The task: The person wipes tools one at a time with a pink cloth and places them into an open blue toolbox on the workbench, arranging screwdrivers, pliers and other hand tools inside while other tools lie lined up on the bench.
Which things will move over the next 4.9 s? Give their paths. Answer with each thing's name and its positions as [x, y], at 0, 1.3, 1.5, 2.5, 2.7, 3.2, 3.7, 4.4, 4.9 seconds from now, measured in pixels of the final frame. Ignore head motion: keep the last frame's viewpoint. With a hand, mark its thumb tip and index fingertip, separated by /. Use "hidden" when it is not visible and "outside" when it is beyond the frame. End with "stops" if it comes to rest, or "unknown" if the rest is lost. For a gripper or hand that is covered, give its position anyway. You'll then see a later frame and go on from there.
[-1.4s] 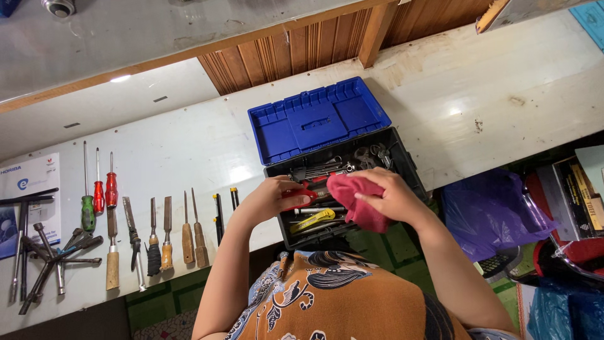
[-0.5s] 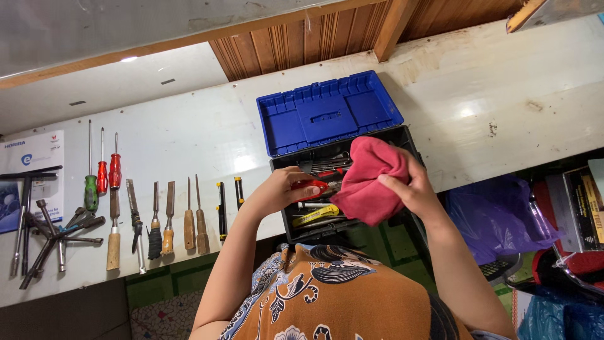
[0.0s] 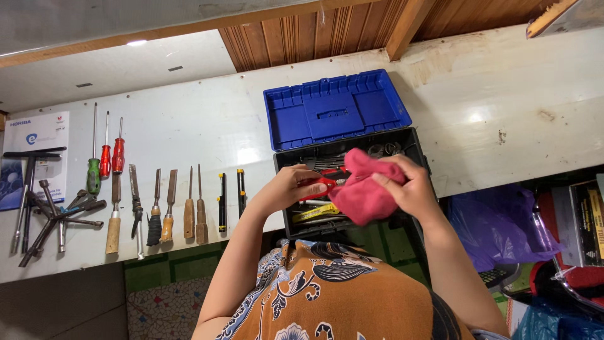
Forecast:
pink cloth: [366, 189] [290, 224] [277, 235] [176, 203] [168, 197] [170, 194] [189, 189] [278, 170] [376, 166]
red mini drill with thin bit: [318, 187] [267, 224] [252, 226] [145, 182] [138, 168] [143, 147] [137, 143] [132, 153] [132, 153]
left hand: [326, 189]/[322, 178] [257, 221]/[270, 211] [241, 226]/[257, 216] [158, 187]/[151, 183] [152, 173]/[143, 171] [155, 157]/[140, 151] [159, 154]/[132, 139] [237, 185]/[230, 171] [321, 210]/[327, 198]
right hand: [376, 177]/[380, 163] [295, 256]/[280, 202] [280, 261]/[265, 212] [172, 218]/[172, 183] [163, 215]/[166, 178] [163, 208]/[172, 174] [180, 203]/[191, 170] [276, 180]/[291, 151] [369, 176]/[387, 152]

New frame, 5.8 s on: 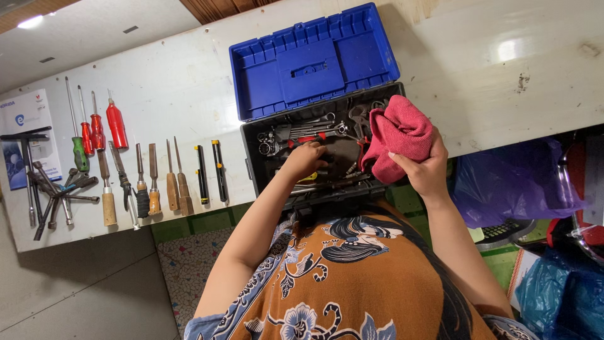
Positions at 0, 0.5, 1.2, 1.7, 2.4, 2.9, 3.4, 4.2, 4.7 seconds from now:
pink cloth: [397, 138] [364, 141] [287, 200] [290, 213] [289, 214] [290, 205] [339, 171] [337, 185] [301, 216]
black-handled screwdriver: hidden [288, 137] [267, 147] [278, 163] [266, 161] [260, 142] [287, 152] [290, 191] [288, 215]
left hand: [326, 166]/[325, 153] [285, 129]/[283, 115] [255, 140]/[262, 130] [269, 154]/[275, 143] [258, 149]/[264, 135] [276, 161]/[285, 158] [274, 175]/[276, 160] [274, 203]/[277, 184] [283, 223]/[280, 203]
right hand: [392, 151]/[409, 124] [360, 158]/[374, 124] [284, 195]/[284, 163] [283, 204]/[282, 181] [265, 201]/[276, 190] [270, 196]/[280, 178] [352, 173]/[358, 140] [340, 197]/[334, 160] [311, 197]/[294, 178]

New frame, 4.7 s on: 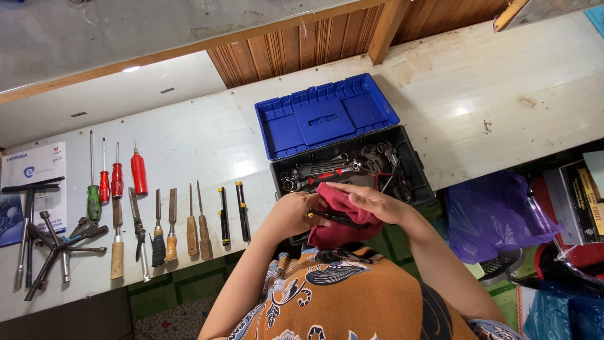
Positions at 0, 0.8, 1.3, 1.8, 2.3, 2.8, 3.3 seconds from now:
pink cloth: [343, 217] [344, 220] [346, 216] [343, 214] [343, 219] [362, 222] [355, 220]
black-handled screwdriver: [332, 216] [318, 207] [331, 202] [329, 202] [329, 204] [332, 203] [332, 194]
left hand: [329, 224]/[323, 207] [315, 212]/[306, 204] [325, 210]/[310, 202] [314, 202]/[308, 204] [316, 203]/[306, 205] [325, 209]/[319, 203] [315, 193]/[316, 186]
right hand: [352, 196]/[331, 185] [343, 232]/[338, 213] [333, 219]/[350, 205] [340, 214]/[331, 170] [336, 216]/[329, 167] [334, 223]/[329, 184] [330, 205]/[327, 195]

